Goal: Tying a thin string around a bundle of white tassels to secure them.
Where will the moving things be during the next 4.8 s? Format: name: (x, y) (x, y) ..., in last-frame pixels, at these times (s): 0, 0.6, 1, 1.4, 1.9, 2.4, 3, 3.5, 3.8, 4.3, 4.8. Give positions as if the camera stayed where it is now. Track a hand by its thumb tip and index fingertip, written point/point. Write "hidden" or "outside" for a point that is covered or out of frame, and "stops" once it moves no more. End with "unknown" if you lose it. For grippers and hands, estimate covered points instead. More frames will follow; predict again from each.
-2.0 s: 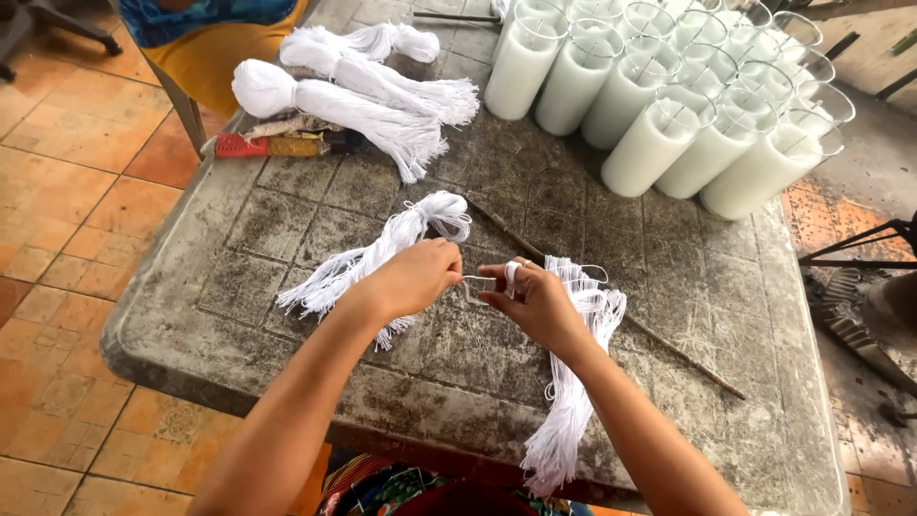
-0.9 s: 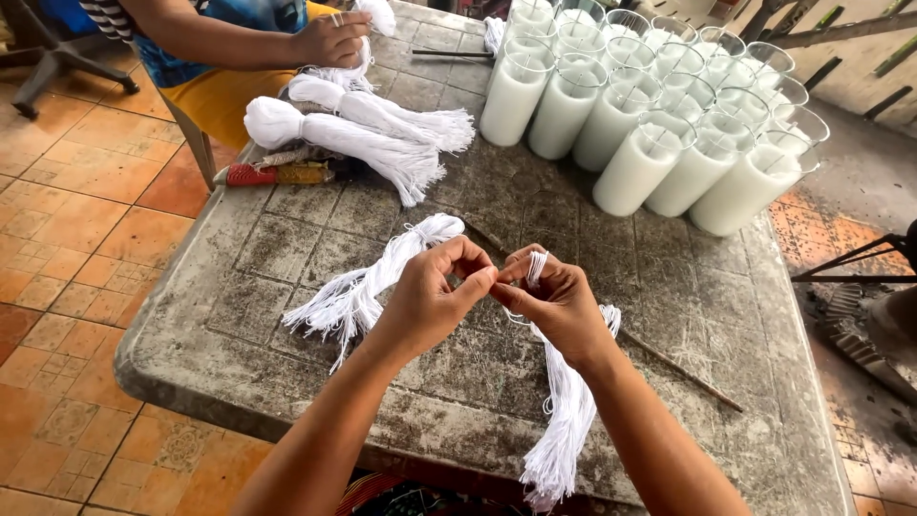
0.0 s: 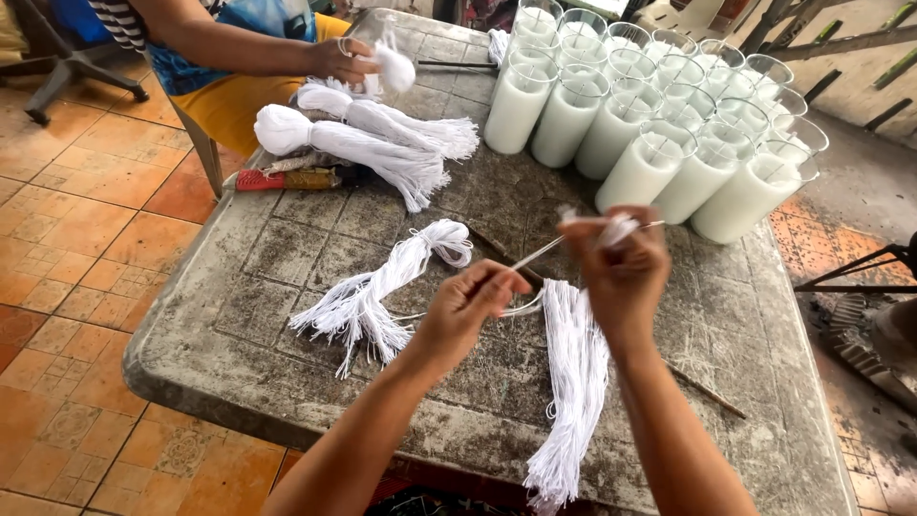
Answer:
small bunch of looped white strings: (619, 231) (508, 274) (519, 256) (542, 327) (552, 325) (555, 331) (547, 338) (540, 345) (541, 347) (549, 317) (543, 318)
thin white string: (534, 255) (488, 293) (491, 288) (501, 302) (539, 278) (535, 281) (520, 285) (520, 288) (517, 286) (529, 276) (551, 272)
left hand: (508, 280)/(523, 288) (478, 276)/(482, 277) (491, 318)/(500, 317) (509, 279)/(510, 275) (534, 288)/(527, 287) (521, 279)/(524, 274) (528, 286)/(520, 265) (512, 283)/(509, 281) (501, 275)/(488, 256) (521, 282)/(528, 265) (517, 261)/(518, 243)
right hand: (568, 227)/(573, 233) (482, 297)/(481, 279) (475, 281)/(476, 264) (508, 285)/(517, 286) (528, 278)/(537, 279) (537, 284)/(543, 282) (538, 273)/(526, 284) (534, 274)/(521, 293) (537, 281)/(528, 293) (539, 270)/(517, 280) (567, 273)/(563, 281)

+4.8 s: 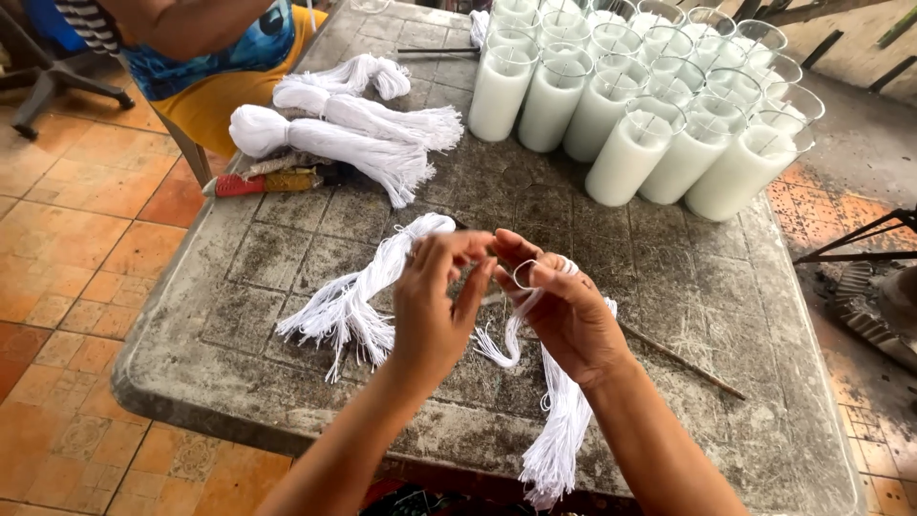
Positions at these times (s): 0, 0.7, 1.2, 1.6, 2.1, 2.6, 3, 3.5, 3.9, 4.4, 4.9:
small bunch of looped white strings: (514, 322) (517, 303) (527, 306) (505, 318) (543, 269) (507, 242) (487, 233) (509, 240) (502, 243) (511, 244) (548, 249)
thin white string: hidden hidden hidden hidden hidden hidden hidden hidden hidden (470, 250) (486, 274)
left hand: (486, 264)/(485, 245) (509, 290)/(500, 294) (505, 278)/(498, 273) (508, 267)/(509, 271) (474, 292)/(472, 294) (425, 260)/(422, 232) (426, 260)/(424, 233) (425, 249)/(422, 222) (427, 244)/(425, 219) (435, 250)/(432, 227) (443, 269)/(447, 258)
right hand: (536, 274)/(533, 282) (564, 240)/(538, 236) (566, 241)/(523, 239) (526, 268)/(486, 287) (653, 209)/(638, 213) (473, 263)/(475, 253) (462, 246)/(466, 243) (482, 240)/(479, 244) (457, 250)/(464, 243) (468, 256)/(475, 252) (507, 270)/(513, 265)

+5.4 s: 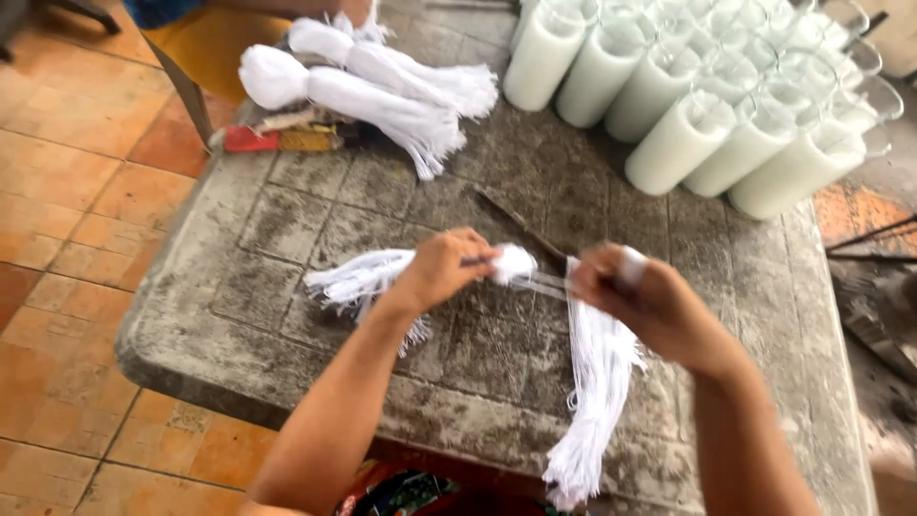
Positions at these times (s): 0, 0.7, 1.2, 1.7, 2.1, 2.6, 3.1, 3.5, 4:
small bunch of looped white strings: (630, 267) (666, 292) (557, 312) (536, 286) (536, 295) (665, 253) (596, 269) (600, 246) (588, 339)
thin white string: (546, 285) (591, 270) (510, 338) (496, 306) (499, 312) (578, 274) (555, 299) (548, 275) (542, 287)
left hand: (495, 276)/(499, 262) (515, 297)/(538, 281) (483, 330)/(473, 318) (477, 325)/(466, 324) (484, 333)/(470, 327) (559, 302)/(573, 302) (549, 274)/(543, 272) (547, 322)/(556, 319) (555, 270)/(567, 259)
right hand: (587, 297)/(580, 289) (657, 249)/(665, 236) (529, 352)/(530, 339) (510, 304)/(522, 300) (505, 335)/(507, 300) (591, 249)/(603, 249) (549, 294)/(548, 269) (548, 263)/(545, 258) (552, 268)/(557, 267)

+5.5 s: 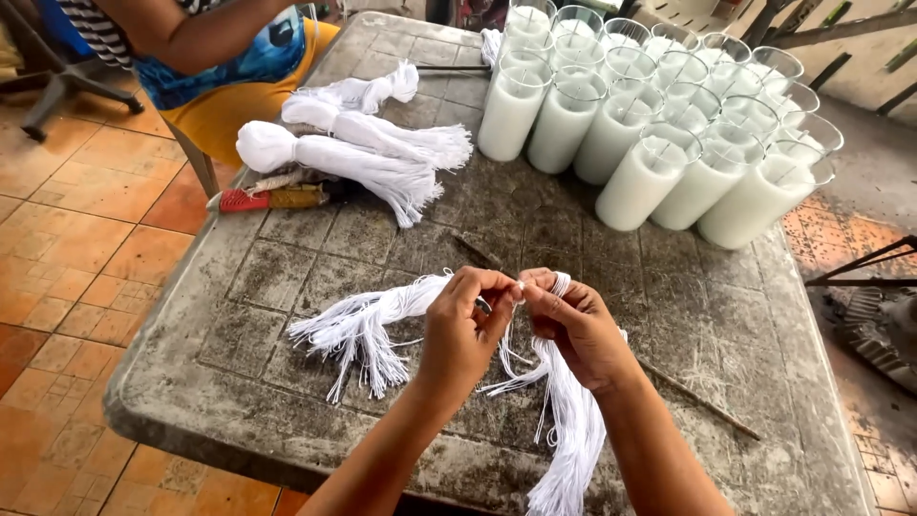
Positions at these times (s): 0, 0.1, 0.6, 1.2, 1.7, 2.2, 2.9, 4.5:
small bunch of looped white strings: (542, 360) (541, 361) (542, 368) (544, 375) (547, 357) (553, 319) (598, 299) hidden
thin white string: (519, 288) (518, 289) (517, 294) (504, 304) (506, 329) (529, 324) hidden hidden
left hand: (507, 293)/(510, 292) (504, 294)/(511, 288) (514, 294)/(510, 301) (486, 284)/(489, 294) (504, 315)/(493, 314) (525, 312)/(517, 318) (496, 304)/(512, 302) (442, 282)/(439, 251)
right hand: (526, 288)/(524, 294) (527, 288)/(525, 297) (536, 285)/(524, 296) (524, 303)/(522, 308) (511, 318)/(507, 312) (579, 280)/(536, 266) (778, 263)/(769, 250) unknown

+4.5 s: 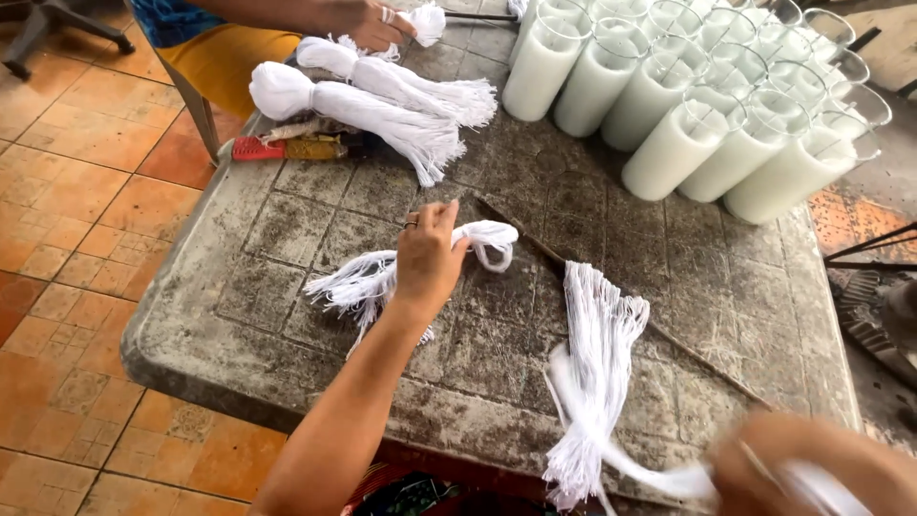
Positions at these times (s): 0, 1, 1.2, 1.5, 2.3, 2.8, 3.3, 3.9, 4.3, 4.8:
small bunch of looped white strings: hidden (542, 308) (528, 310) (564, 300) (535, 312) (532, 302) (638, 278) (576, 266) (606, 245) (578, 323)
thin white string: hidden (485, 330) (477, 331) (498, 329) (494, 320) (505, 322) (569, 241) (542, 292) (537, 272) (527, 302)
left hand: (469, 243)/(466, 211) (454, 317)/(447, 314) (446, 317)/(441, 315) (465, 320)/(460, 318) (472, 308)/(462, 303) (485, 315)/(471, 308) (504, 271)/(521, 276) (529, 269)/(519, 270) (540, 295)/(543, 289) (568, 291)/(563, 288)

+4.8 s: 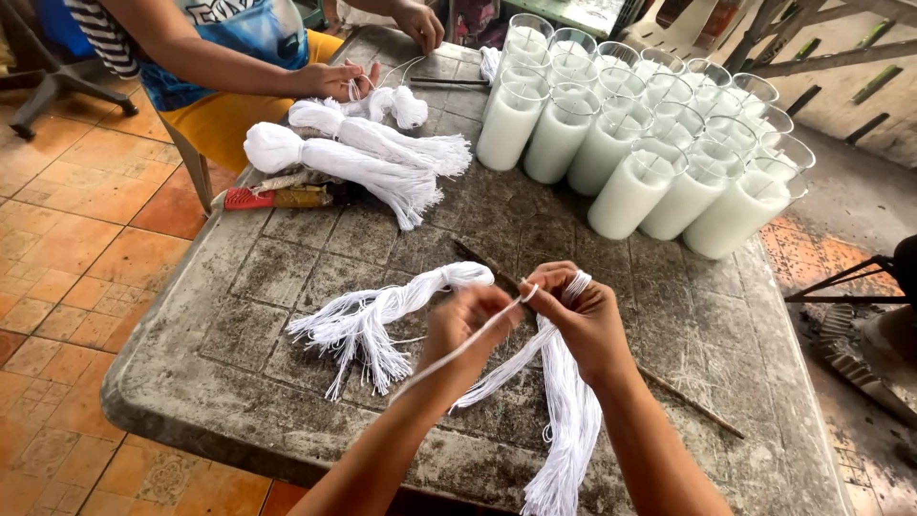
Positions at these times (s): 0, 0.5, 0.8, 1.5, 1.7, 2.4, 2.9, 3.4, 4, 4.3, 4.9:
small bunch of looped white strings: (530, 348) (538, 358) (538, 359) (527, 366) (526, 367) (530, 353) (527, 347) (522, 341) (516, 346) (518, 349) (527, 323)
thin white string: (483, 330) (531, 297) (535, 298) (518, 310) (515, 309) (518, 311) (517, 297) (526, 320) (512, 301) (508, 298) hidden
left hand: (519, 318)/(514, 316) (524, 295)/(518, 298) (526, 301)/(529, 300) (499, 291)/(503, 299) (496, 287)/(496, 295) (517, 299)/(514, 298) (514, 288)/(513, 282) (498, 290)/(495, 285) (514, 295)/(503, 299) (506, 304)/(500, 305) (517, 320)/(505, 314)
right hand: (516, 289)/(523, 291) (521, 305)/(528, 299) (531, 304)/(536, 306) (539, 293)/(527, 305) (531, 303)/(526, 310) (524, 308)/(525, 313) (514, 298)/(521, 293) (549, 285)/(546, 299) (533, 287)/(519, 292) (520, 292)/(519, 305) (558, 275)/(516, 265)

